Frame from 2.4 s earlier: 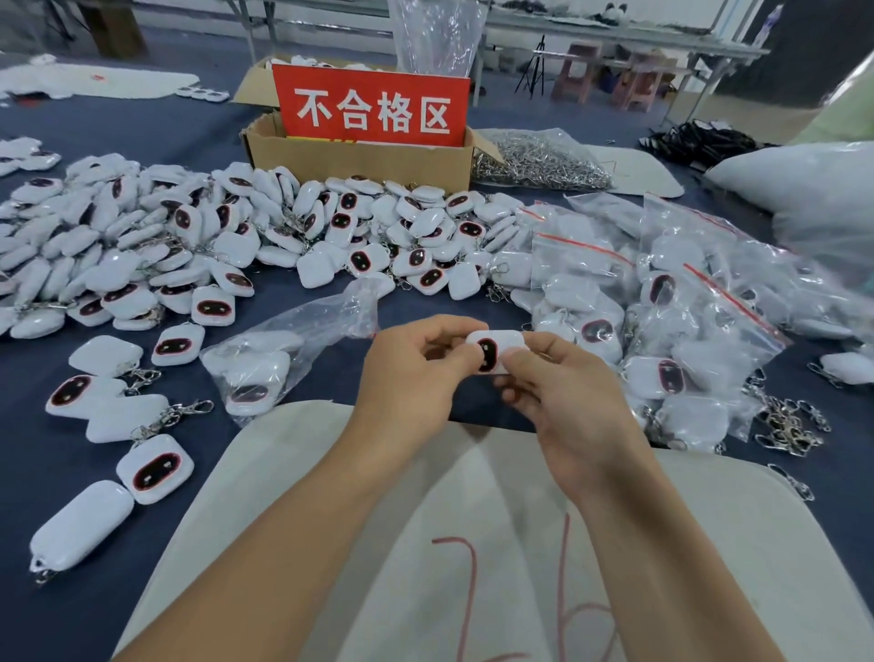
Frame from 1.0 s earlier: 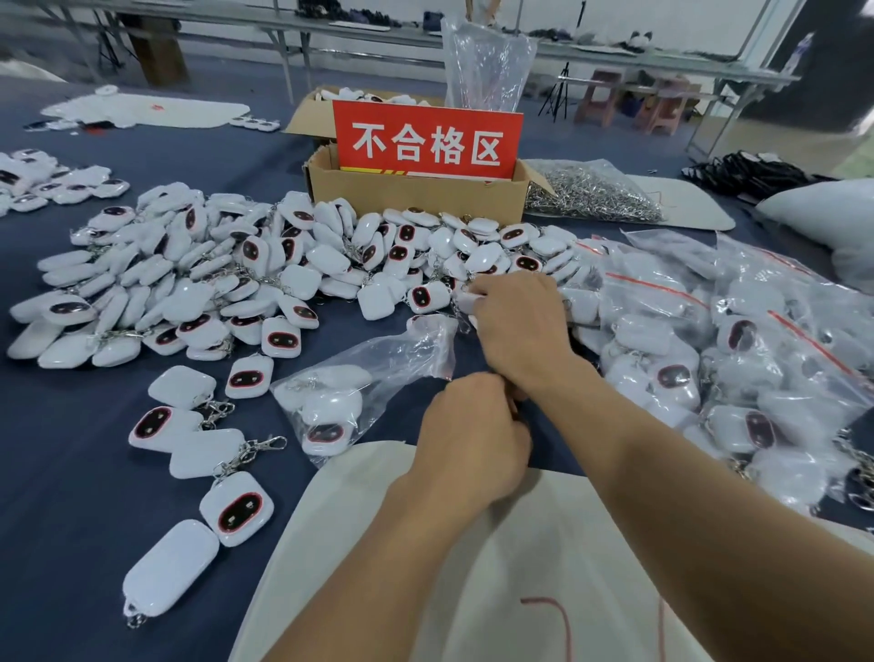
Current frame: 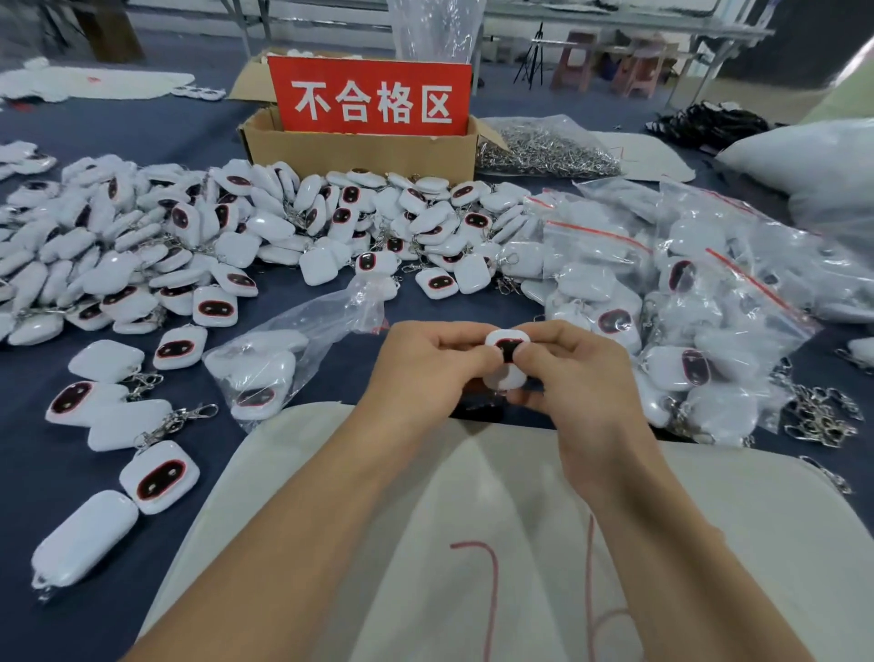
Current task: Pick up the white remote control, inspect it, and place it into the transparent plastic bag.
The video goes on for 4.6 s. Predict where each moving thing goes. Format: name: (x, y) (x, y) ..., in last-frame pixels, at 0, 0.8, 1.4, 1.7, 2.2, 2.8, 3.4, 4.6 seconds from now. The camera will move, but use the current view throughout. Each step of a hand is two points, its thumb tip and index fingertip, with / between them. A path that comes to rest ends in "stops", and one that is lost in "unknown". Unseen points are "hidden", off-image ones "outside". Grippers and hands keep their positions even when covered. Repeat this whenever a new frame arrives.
transparent zip bag with red strip: (284, 355) (284, 355) (258, 367) (314, 360) (310, 358) (384, 312) (346, 357) (346, 357)
white keychain remote control: (507, 358) (514, 353) (496, 329) hidden hidden hidden hidden hidden
white keychain remote control: (437, 283) (437, 283) (437, 283) (437, 283) (437, 283) (473, 303) (523, 331) (503, 348)
left hand: (497, 362)/(520, 337) (502, 358)/(520, 335) (383, 305)/(386, 269) (435, 304)/(445, 231) (411, 286)/(424, 232) (355, 282)/(365, 240) (510, 335)/(519, 262) (499, 355)/(512, 320)
right hand: (515, 355)/(502, 341) (511, 378)/(511, 345) (499, 337)/(517, 310) (451, 327)/(449, 323) (437, 308)/(432, 322) (427, 304)/(426, 301) (513, 354)/(503, 375) (504, 365)/(474, 357)

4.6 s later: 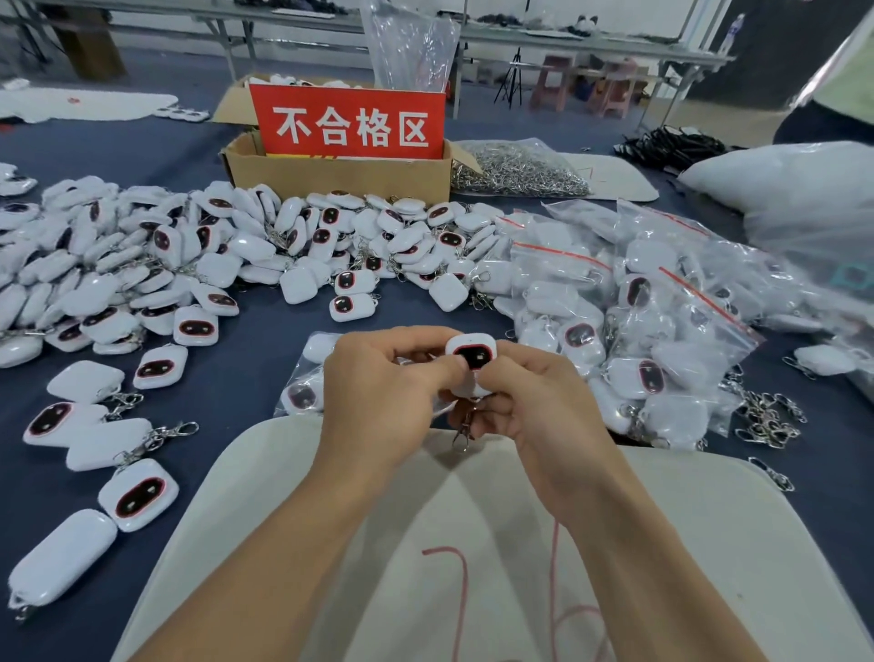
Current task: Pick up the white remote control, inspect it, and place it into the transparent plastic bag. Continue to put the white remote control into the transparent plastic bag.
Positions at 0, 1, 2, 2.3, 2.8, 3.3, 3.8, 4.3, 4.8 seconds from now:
transparent zip bag with red strip: (317, 375) (317, 375) (396, 346) (398, 342) (318, 376) stops
white keychain remote control: (471, 362) (503, 347) hidden hidden hidden hidden hidden hidden hidden
white keychain remote control: (448, 291) (448, 291) (448, 291) (470, 320) (519, 386) (505, 385) (491, 382) (495, 376) (502, 367)
left hand: (466, 369)/(476, 336) (476, 367)/(460, 308) (353, 290)/(375, 290) (343, 289)/(360, 279) (460, 346)/(453, 314) (496, 380)/(519, 355) (503, 366)/(489, 346) (474, 350)/(488, 345) (475, 350)/(485, 339)
right hand: (469, 378)/(443, 371) (501, 357)/(500, 340) (484, 304)/(448, 282) (421, 309)/(423, 303) (515, 391)/(508, 382) (508, 375)/(493, 377) (507, 403)/(475, 375) (505, 393)/(477, 368) (490, 390)/(475, 369)

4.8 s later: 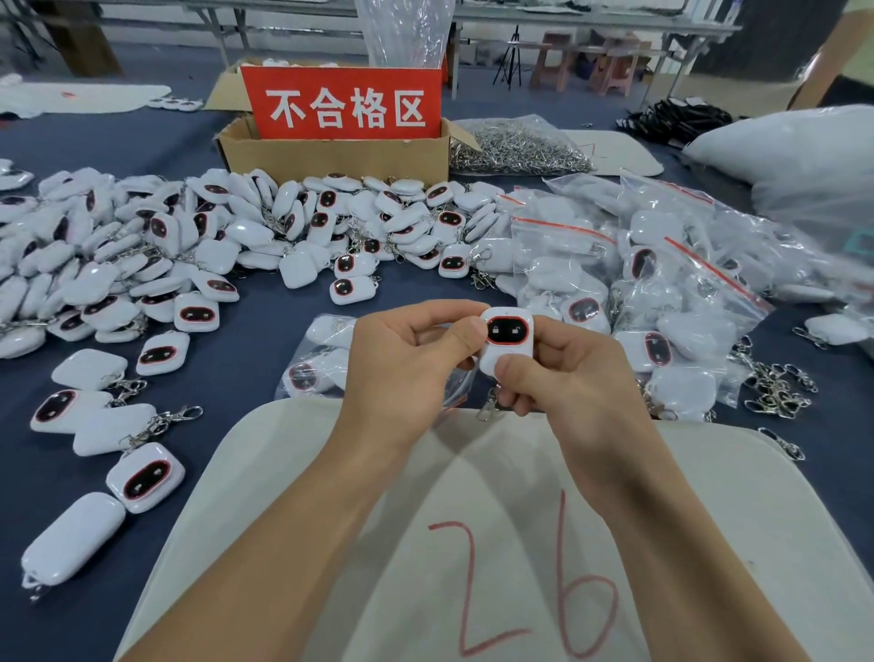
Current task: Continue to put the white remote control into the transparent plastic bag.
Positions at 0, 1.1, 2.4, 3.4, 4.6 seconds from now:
transparent zip bag with red strip: (321, 359) (321, 359) (350, 302) (318, 359) (318, 359)
white keychain remote control: (455, 261) (455, 261) hidden (505, 329) (499, 335)
left hand: (478, 325)/(489, 312) (450, 360)/(447, 283) (284, 268)/(273, 226) (474, 327)/(503, 316) (477, 327)/(498, 323)
right hand: (495, 363)/(478, 343) (501, 344)/(487, 320) (447, 276)/(438, 261) (504, 341)/(508, 329) (483, 356)/(490, 327)

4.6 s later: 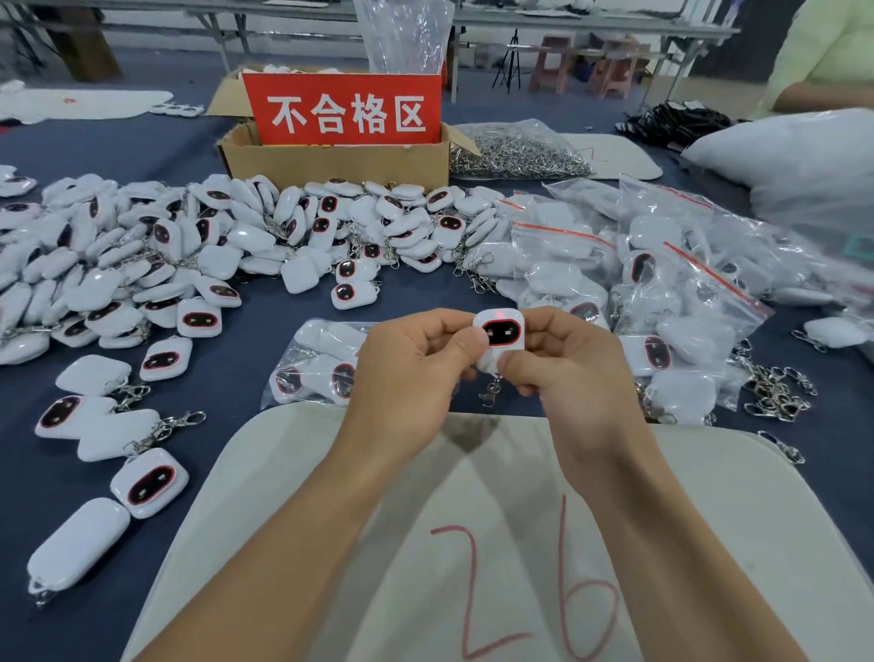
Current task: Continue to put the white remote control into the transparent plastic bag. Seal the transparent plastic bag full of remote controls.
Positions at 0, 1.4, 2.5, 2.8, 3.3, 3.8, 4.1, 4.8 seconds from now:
transparent zip bag with red strip: (321, 364) (297, 358) (305, 363) stops
white keychain remote control: (354, 293) (354, 293) (525, 339) (516, 357) (486, 352) (506, 351) (507, 354) (503, 346)
left hand: (477, 332)/(497, 328) (417, 321)/(437, 308) (447, 346)/(448, 364) (488, 350)/(500, 323) (491, 331)/(481, 325) (475, 358)/(489, 339) (463, 350)/(474, 341) (431, 389)/(450, 322)
right hand: (483, 361)/(490, 332) (423, 376)/(383, 341) (518, 347)/(502, 344) (509, 358)/(488, 352) (476, 382)/(447, 360) (500, 376)/(480, 344) (512, 363)/(492, 325) (499, 361)/(500, 353)

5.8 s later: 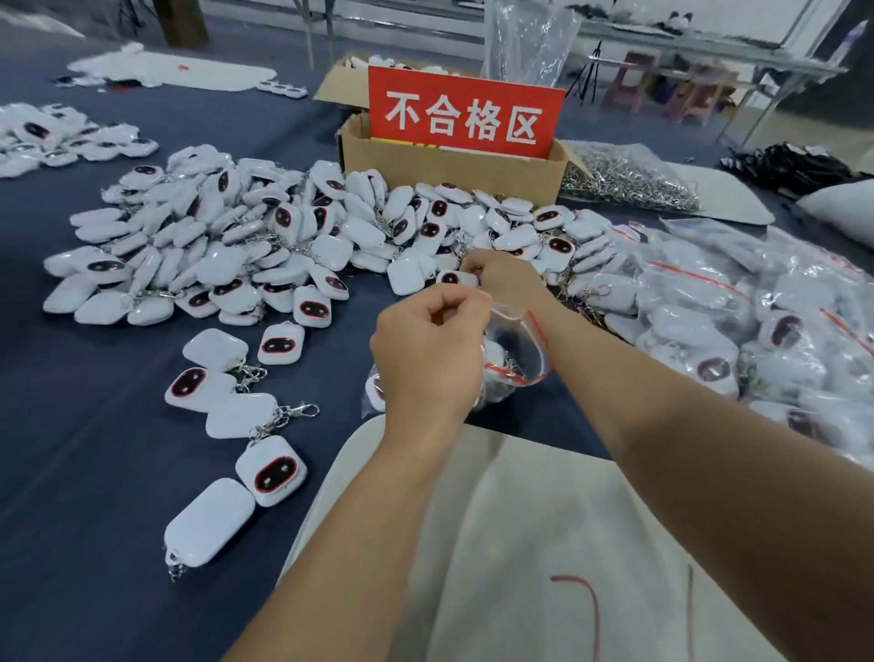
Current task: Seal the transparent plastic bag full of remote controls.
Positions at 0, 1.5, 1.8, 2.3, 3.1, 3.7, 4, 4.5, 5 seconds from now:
transparent zip bag with red strip: (494, 358) (476, 388) (476, 388) (412, 380) (636, 394) (666, 370) (626, 359) (602, 367) (614, 367)
white keychain remote control: (457, 280) (660, 420) (681, 410) (550, 355) (639, 395) hidden hidden hidden hidden
left hand: (473, 302)/(493, 288) (652, 414)/(678, 386) (569, 391)/(561, 318) (515, 322)/(543, 306) (643, 285)/(696, 263) (629, 348)/(672, 295) (592, 312)/(598, 274) (551, 307)/(548, 293) (587, 313)/(601, 304)
right hand: (470, 286)/(462, 283) (637, 440)/(643, 412) (659, 430)/(674, 412) (534, 365)/(526, 361) (656, 346)/(673, 386) (708, 346)/(703, 318) (682, 324)/(699, 291) (661, 318)/(673, 322) (644, 309)/(642, 308)

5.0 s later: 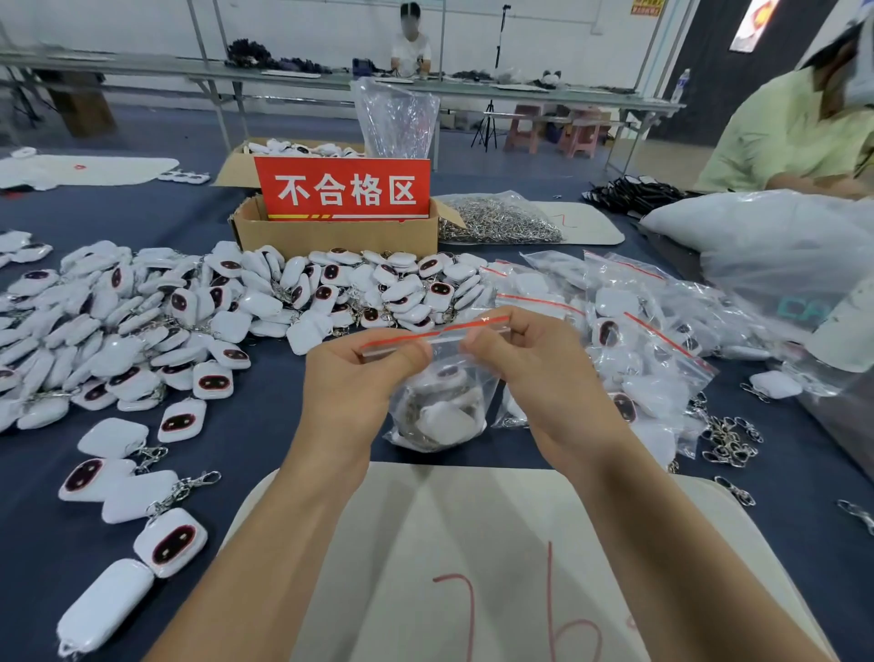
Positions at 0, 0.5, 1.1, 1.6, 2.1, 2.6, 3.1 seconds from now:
left hand: (424, 349)/(427, 341) (442, 356)/(441, 346) (446, 367)/(445, 352) (447, 366)/(446, 357) (451, 370)/(452, 366) (411, 339)/(441, 349) (431, 349)/(435, 330)
right hand: (468, 338)/(462, 338) (457, 345)/(452, 353) (461, 358)/(461, 364) (460, 359)/(460, 362) (454, 368)/(453, 366) (487, 338)/(469, 357) (514, 332)/(488, 357)

